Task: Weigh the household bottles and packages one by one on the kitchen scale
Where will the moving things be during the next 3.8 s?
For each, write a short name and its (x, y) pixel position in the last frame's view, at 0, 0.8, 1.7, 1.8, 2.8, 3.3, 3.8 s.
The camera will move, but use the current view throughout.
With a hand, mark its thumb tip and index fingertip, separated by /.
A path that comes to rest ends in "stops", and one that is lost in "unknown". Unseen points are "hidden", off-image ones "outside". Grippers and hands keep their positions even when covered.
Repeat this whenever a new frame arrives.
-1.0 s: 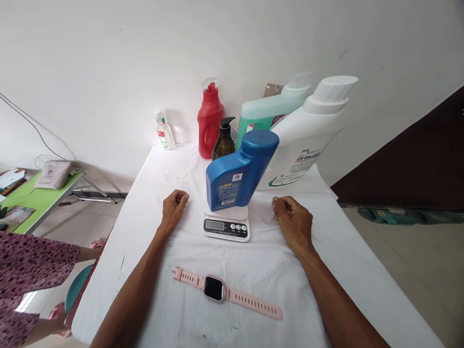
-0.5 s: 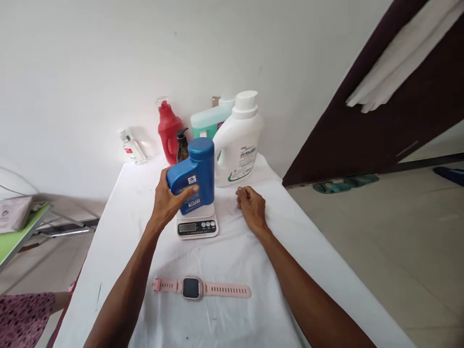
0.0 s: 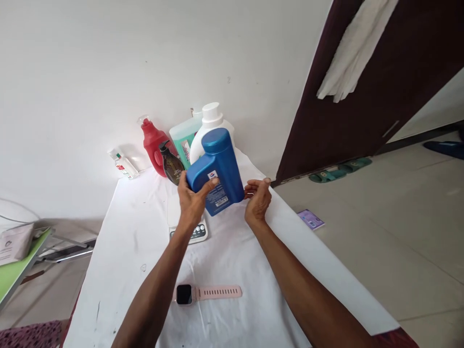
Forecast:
small clear bottle with white cap: (124, 163) (124, 163) (126, 172) (127, 176) (175, 190) stops
left hand: (218, 178)/(198, 173) (168, 173)/(158, 171) (132, 171)/(121, 168) (132, 176)/(122, 173) (183, 196)/(169, 186) (140, 207)/(150, 208) (153, 212)/(156, 216)
right hand: (270, 177)/(247, 184) (234, 182)/(232, 188) (243, 184)/(241, 194) (241, 183)/(240, 193) (237, 181)/(233, 192) stops

